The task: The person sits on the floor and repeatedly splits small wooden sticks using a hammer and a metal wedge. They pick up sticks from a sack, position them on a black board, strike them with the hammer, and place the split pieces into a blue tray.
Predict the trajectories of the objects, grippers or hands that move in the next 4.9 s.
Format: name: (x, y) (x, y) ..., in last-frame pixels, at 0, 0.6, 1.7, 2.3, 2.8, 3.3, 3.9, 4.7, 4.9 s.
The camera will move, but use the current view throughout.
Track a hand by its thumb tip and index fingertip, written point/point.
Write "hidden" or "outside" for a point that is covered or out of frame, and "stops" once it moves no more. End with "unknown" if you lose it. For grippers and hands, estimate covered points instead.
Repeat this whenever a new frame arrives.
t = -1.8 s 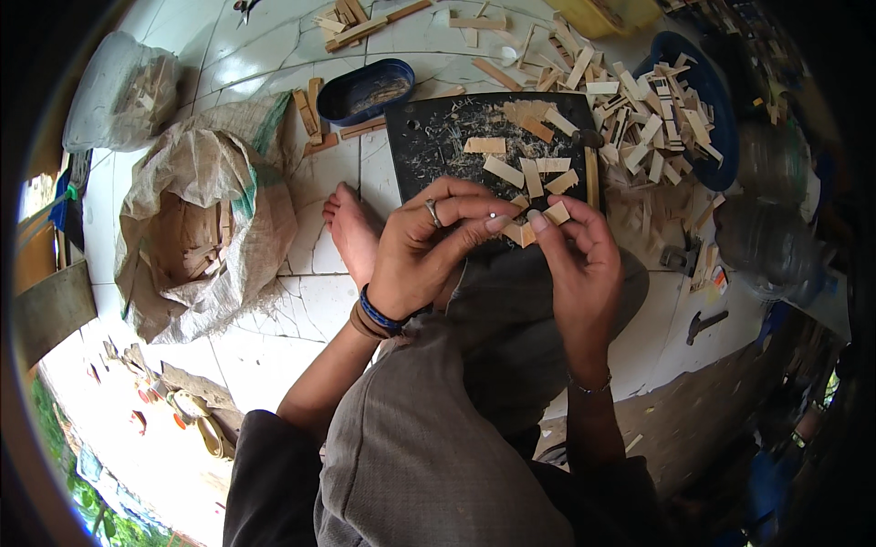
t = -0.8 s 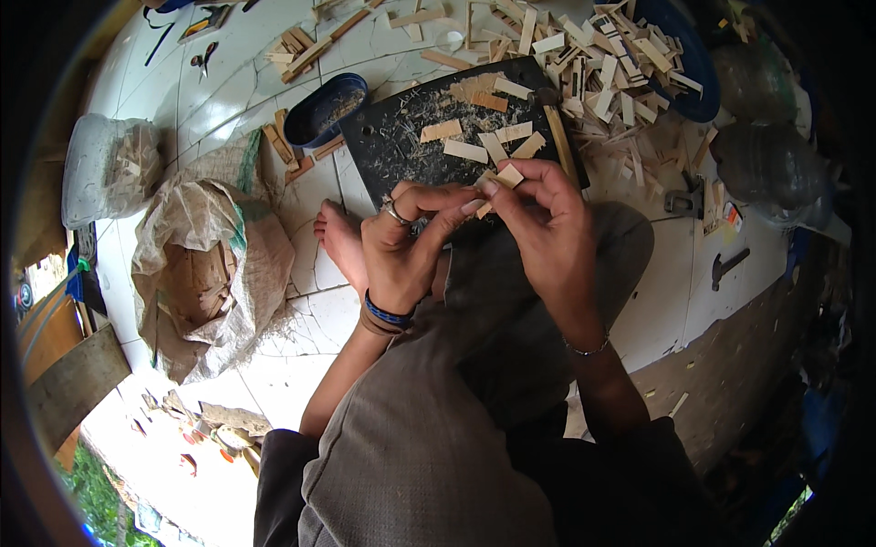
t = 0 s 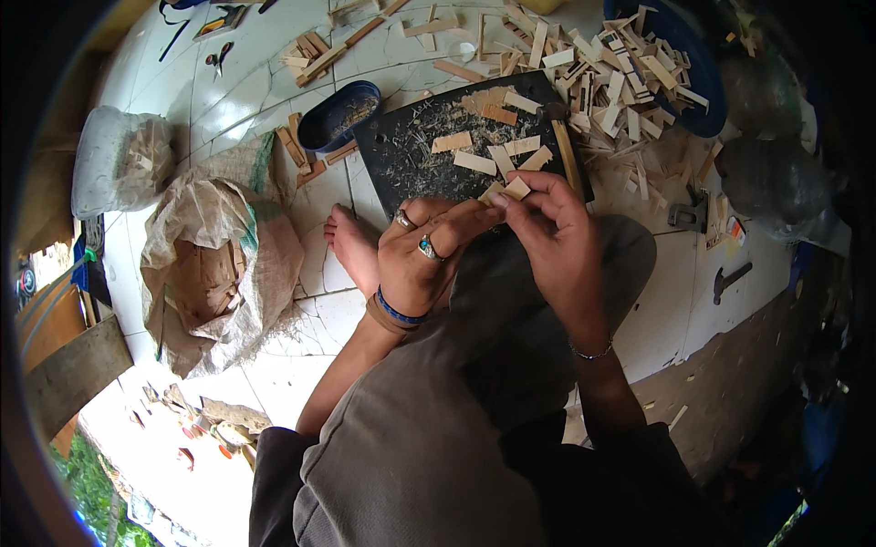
wooden-handled hammer: (564, 148) (582, 160) (605, 251) (621, 184) (545, 120) (549, 116) (546, 113) stops
left hand: (478, 229)/(489, 217) (491, 226)/(476, 207) (493, 221)/(473, 208) (489, 221)/(467, 208) (501, 239)/(480, 194) (507, 239)/(498, 203) (504, 236)/(498, 200) (503, 239)/(494, 206) (498, 234)/(498, 211)
right hand: (502, 200)/(512, 176) (597, 213)/(603, 203) (624, 318)/(621, 274) (610, 271)/(613, 234) (522, 187)/(527, 203) (528, 184)/(534, 198) (525, 182)/(534, 194) (518, 185)/(526, 205) (518, 187)/(524, 204)

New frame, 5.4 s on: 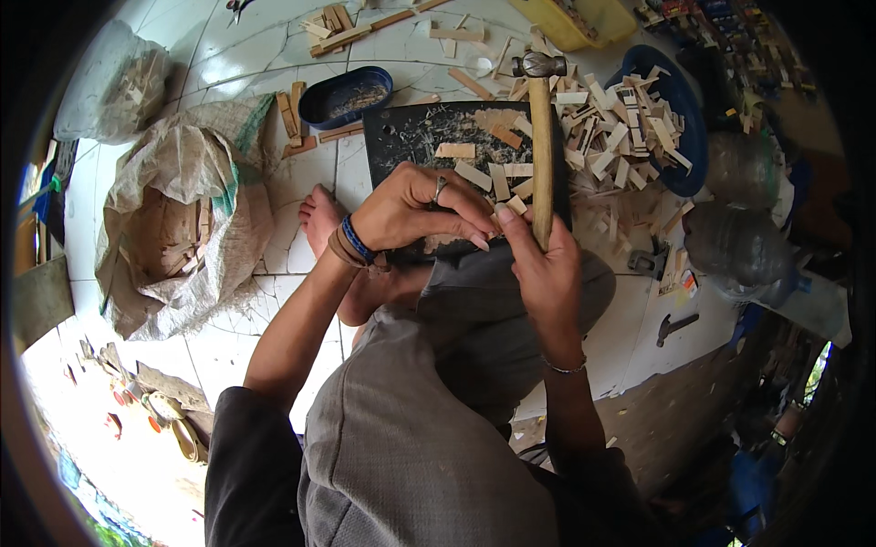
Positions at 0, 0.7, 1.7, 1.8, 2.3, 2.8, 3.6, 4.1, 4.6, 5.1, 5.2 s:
wooden-handled hammer: (541, 148) (565, 253) (579, 270) (570, 266) (571, 266) (560, 276) (576, 256) (563, 249) (607, 287) (571, 276) (580, 279)
joined wooden slat assembly: (506, 212) (508, 215) (510, 215) (512, 214) (509, 222) (499, 208) (513, 195) (500, 200) stops
left hand: (476, 236)/(488, 228) (483, 232)/(493, 225) (484, 238)/(495, 225) (488, 243)/(501, 226) (498, 247)/(509, 202) (500, 239)/(486, 160) (517, 226)/(506, 148) (506, 229)/(487, 168) (501, 229)/(481, 169) stops
right hand: (506, 210)/(506, 220) (581, 325)/(589, 279) (577, 336)/(588, 299) (574, 337)/(587, 299) (569, 338)/(585, 298) (568, 341)/(580, 299) (575, 329)/(592, 288) (564, 325)/(585, 287) (570, 339)/(596, 304) (558, 345)/(577, 309) (560, 343)/(581, 305)

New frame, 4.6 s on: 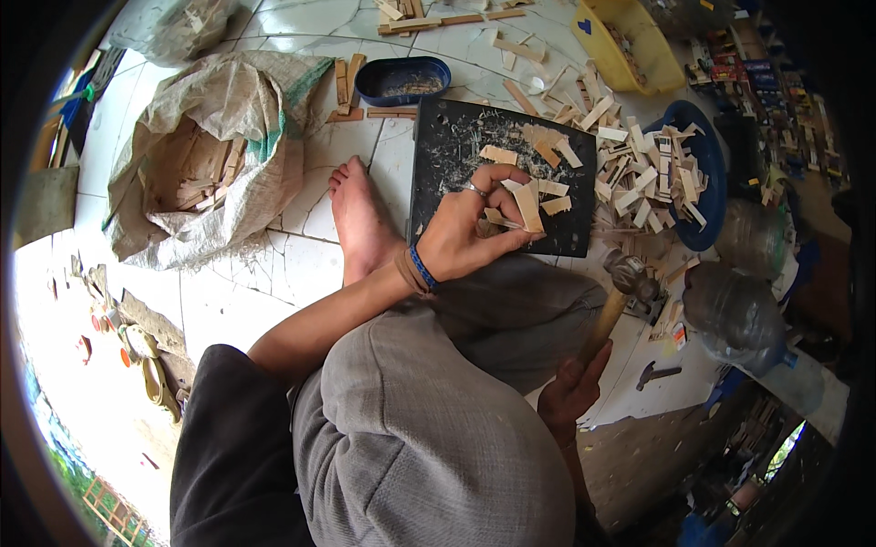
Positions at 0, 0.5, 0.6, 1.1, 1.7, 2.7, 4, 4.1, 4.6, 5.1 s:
wooden-handled hammer: (609, 315) (578, 298) (586, 302) (576, 294) (561, 291) (582, 295) (575, 263) (571, 263) (554, 253) (558, 251)
joined wooden slat assembly: (528, 209) (527, 209) (527, 209) (528, 209) (530, 219) (522, 236) (467, 204) (464, 211) (476, 168) (573, 194)
left hand: (526, 237)/(522, 177) (521, 234)/(519, 176) (522, 235)/(519, 177) (522, 237)/(519, 179) (522, 246)/(520, 194) (502, 252)/(517, 238) (431, 189)/(446, 161) (428, 186)/(444, 159) (471, 187)/(476, 168) (503, 206)/(508, 184)
right hand: (564, 358)/(596, 328) (552, 361)/(578, 330) (554, 359)/(582, 326) (555, 352)/(576, 319) (554, 354)/(575, 321) (560, 354)/(586, 322) (563, 308)/(581, 287) (556, 306)/(579, 285) (535, 286)/(563, 260) (572, 223)/(593, 218)

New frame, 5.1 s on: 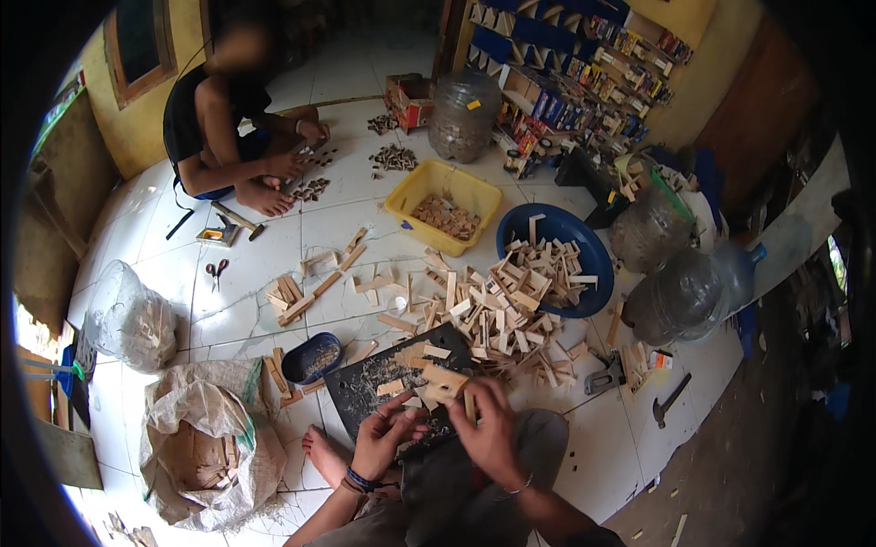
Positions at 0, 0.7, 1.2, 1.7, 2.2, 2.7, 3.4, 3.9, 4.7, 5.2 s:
joined wooden slat assembly: (443, 383) (547, 291) hidden hidden hidden hidden hidden hidden hidden hidden
long pale wooden slat: hidden hidden hidden hidden hidden hidden (255, 411) (367, 432) (392, 421) (399, 388)
long tan wooden slat: hidden hidden hidden hidden hidden hidden (258, 408) (372, 431) (377, 418) (380, 411)
long tan wooden slat: hidden hidden hidden hidden hidden hidden (258, 407) (373, 431) (381, 432) (386, 433)
left hand: (411, 416)/(412, 396) (344, 451)/(349, 433) (235, 446)/(216, 444) (246, 452)/(233, 442) (229, 452)/(209, 433) (234, 446)/(236, 439) (270, 444)/(264, 417) (371, 468)/(383, 439) (387, 441)/(397, 416) (373, 436)/(369, 414)
right hand: (454, 401)/(468, 387) (548, 266)/(544, 257) (524, 358)/(517, 345) (522, 410)/(524, 398) (515, 414)/(519, 401) (510, 415)/(513, 401) (500, 413)/(498, 399) (407, 405)/(393, 385) (410, 426)/(412, 398) (410, 414)/(420, 381)

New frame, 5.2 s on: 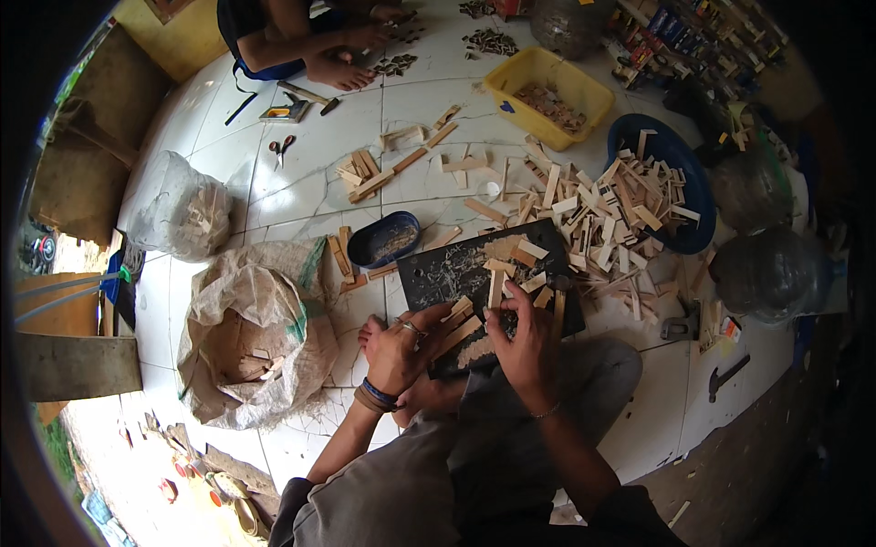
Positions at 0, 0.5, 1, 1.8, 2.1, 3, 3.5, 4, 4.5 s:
long pale wooden slat: (495, 287) (469, 268) (474, 280) stops
short pale wooden piece: hidden hidden hidden hidden hidden hidden (511, 311) (488, 312) (488, 326)
short tan wooden piece: hidden hidden hidden hidden hidden hidden (488, 291) (480, 308) (477, 314)
left hand: (441, 337)/(442, 311) (443, 349)/(445, 322) (442, 343)/(456, 319) (460, 359)/(478, 331) (467, 353)/(480, 330) (468, 349)/(479, 327) (483, 300)/(494, 282) (475, 321)/(480, 291) (480, 327)/(485, 305)
right hand: (488, 317)/(508, 281) (479, 293)/(478, 276) (537, 278)/(539, 263) (518, 300)/(534, 291) (539, 260)/(547, 245) (510, 271)/(517, 260) (516, 302)/(513, 290) (504, 323)/(509, 314) (498, 341)/(503, 316)

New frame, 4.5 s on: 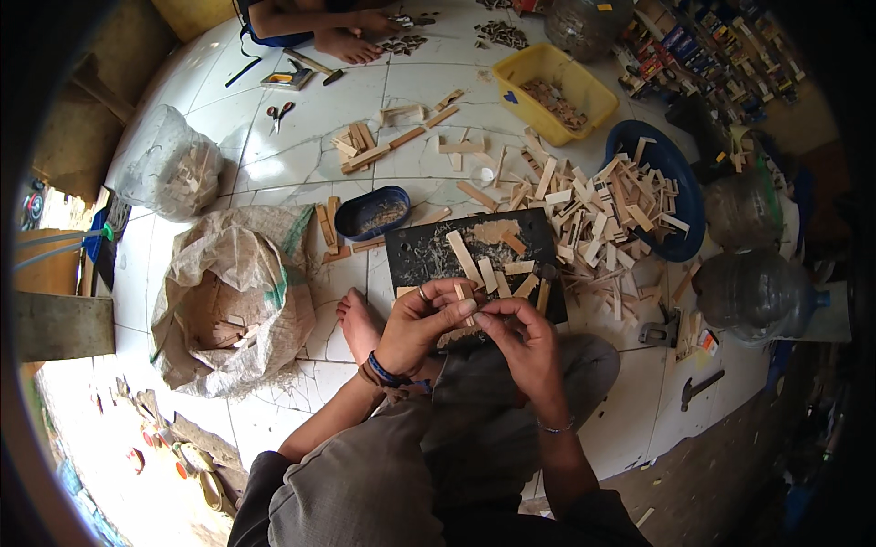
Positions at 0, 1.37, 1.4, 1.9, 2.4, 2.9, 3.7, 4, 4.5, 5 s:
long tan wooden slat: hidden hidden hidden (426, 299) (426, 299) (426, 299) (431, 306) (444, 322) (459, 323) (462, 325)
long brownish wooden slat: hidden hidden hidden (475, 322) (461, 322) (455, 338) (438, 199) stops
short pale wooden piece: (472, 306) (501, 310) (502, 310) (501, 329) (504, 325) (505, 319) hidden hidden (500, 337) (481, 329)
short tan wooden piece: (463, 293) (491, 307) stops
left hand: (464, 306)/(471, 285) (424, 327)/(437, 308) (426, 327)/(439, 309) (455, 338)/(469, 319) (446, 335)/(447, 321) (449, 339)/(448, 315) (408, 318)/(415, 302) (431, 335)/(439, 308) (462, 336)/(465, 316) (464, 341)/(453, 317)
right hand: (480, 323)/(487, 299) (492, 329)/(505, 292) (494, 328)/(507, 293) (483, 328)/(483, 320) (481, 324)/(476, 320) (482, 318)/(480, 318) (524, 201)/(516, 201) (516, 299)/(503, 284) (508, 342)/(510, 335) (487, 338)/(485, 321)

